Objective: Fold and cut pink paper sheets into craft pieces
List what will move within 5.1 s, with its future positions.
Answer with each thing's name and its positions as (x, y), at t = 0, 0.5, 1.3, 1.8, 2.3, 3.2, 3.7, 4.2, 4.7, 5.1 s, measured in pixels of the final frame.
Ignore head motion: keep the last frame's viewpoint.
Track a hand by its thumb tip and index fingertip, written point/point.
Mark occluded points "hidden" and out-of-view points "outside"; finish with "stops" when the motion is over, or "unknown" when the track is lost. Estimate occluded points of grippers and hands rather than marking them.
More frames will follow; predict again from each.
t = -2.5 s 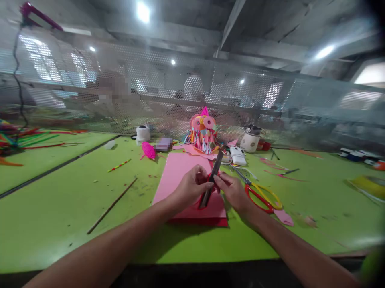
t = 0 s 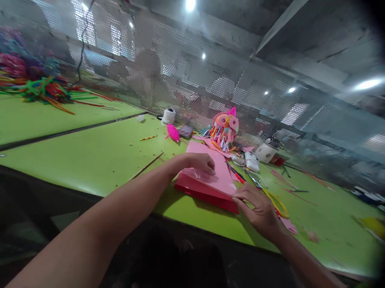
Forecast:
pink paper sheet: (208, 173) (243, 185) (226, 130) (203, 162) (201, 171) (197, 177) (197, 167) (193, 167) (197, 167) (200, 167)
right hand: (235, 199)/(232, 203) (308, 235)/(305, 222) (216, 153)/(214, 154) (211, 178)/(207, 176) (231, 187)/(226, 188) (233, 182)/(224, 180) (228, 178)/(234, 183) (220, 165)/(220, 171) (221, 166)/(220, 173) (225, 175)/(224, 177)

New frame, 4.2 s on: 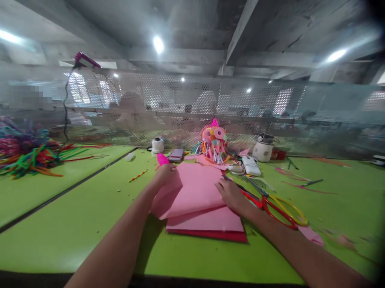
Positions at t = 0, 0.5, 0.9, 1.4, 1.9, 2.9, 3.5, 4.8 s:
pink paper sheet: (191, 192) (194, 193) (197, 191) (199, 185) (198, 185) (204, 173) (209, 183) (201, 201)
left hand: (175, 171)/(178, 170) (196, 184)/(186, 186) (195, 185)/(190, 188) (193, 179)/(193, 180) (195, 177)/(201, 178) (200, 153)/(196, 158) (205, 163)/(197, 170) (204, 180)/(200, 181)
right hand: (216, 183)/(219, 190) (218, 184)/(219, 191) (224, 193)/(224, 196) (221, 191)/(227, 196) (223, 193)/(228, 197) (239, 169)/(238, 168) (235, 168)/(234, 165) (236, 178)/(232, 171)

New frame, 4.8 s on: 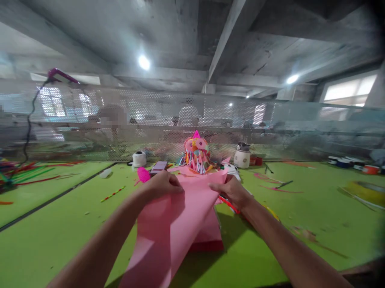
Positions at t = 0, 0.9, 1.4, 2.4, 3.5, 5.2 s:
pink paper sheet: (177, 214) (178, 217) (186, 215) (195, 202) (195, 206) (207, 202)
left hand: (181, 192)/(179, 193) (181, 188)/(180, 193) (178, 191)/(173, 200) (181, 189)/(171, 199) (183, 187)/(188, 186) (189, 199)/(181, 212)
right hand: (210, 186)/(207, 180) (224, 177)/(227, 178) (224, 173)/(226, 170) (225, 168)/(225, 156) (212, 176)/(212, 171) (227, 162)/(229, 169)

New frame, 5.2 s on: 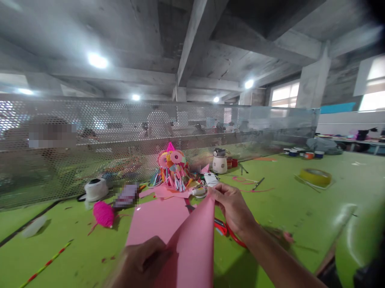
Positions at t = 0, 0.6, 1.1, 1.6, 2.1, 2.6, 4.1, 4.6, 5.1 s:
pink paper sheet: (192, 248) (189, 255) outside (182, 283) (181, 280) (168, 278) (153, 264) (140, 265) (145, 251)
left hand: (169, 249)/(161, 267) (172, 249)/(160, 270) (168, 244)/(161, 260) (165, 247)/(160, 255) (163, 244)/(159, 252) (159, 239)/(154, 249) (166, 228)/(170, 225) (194, 285)/(181, 267) outside/(180, 270)
right hand: (209, 189)/(212, 196) (209, 190)/(214, 199) (212, 188)/(217, 193) (216, 186)/(221, 189) (219, 184)/(222, 186) (208, 189)/(213, 194) (167, 261)/(166, 250) (178, 241)/(173, 247) (174, 235)/(171, 239)

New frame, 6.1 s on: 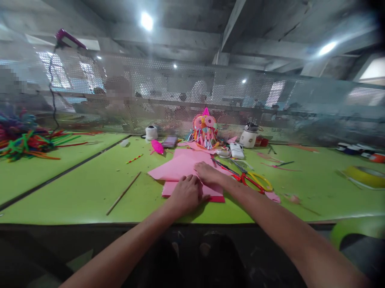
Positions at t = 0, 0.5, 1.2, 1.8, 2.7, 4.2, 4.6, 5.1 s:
left hand: (210, 196)/(200, 186) (207, 194)/(200, 183) (203, 195)/(194, 186) (204, 196)/(193, 187) (217, 192)/(205, 185) (193, 195)/(176, 190) (188, 193)/(174, 184) (182, 193)/(170, 192)
right hand: (197, 173)/(195, 172) (197, 175)/(196, 169) (197, 192)/(196, 181) (230, 178)/(228, 170) (225, 178)/(219, 182) (200, 168)/(197, 167) stops

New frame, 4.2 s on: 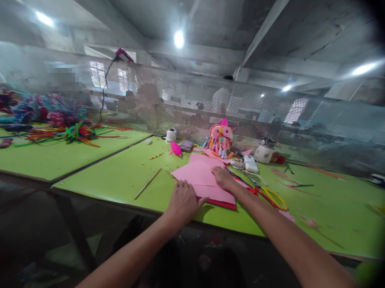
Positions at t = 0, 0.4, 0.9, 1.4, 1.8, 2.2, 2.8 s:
pink paper sheet: (200, 174) (199, 173) (200, 173) (202, 171) (211, 177) (214, 178) (209, 173)
left hand: (208, 197)/(191, 189) (204, 194)/(190, 184) (198, 193)/(187, 191) (211, 187)/(204, 178) (215, 187)/(211, 191) (213, 185)/(213, 185) (205, 187)/(207, 190)
right hand: (214, 174)/(211, 173) (215, 174)/(211, 173) (215, 174)/(210, 174) (216, 175)/(211, 173) (234, 190)/(225, 182) (241, 210)/(224, 195) (206, 165)/(215, 169)

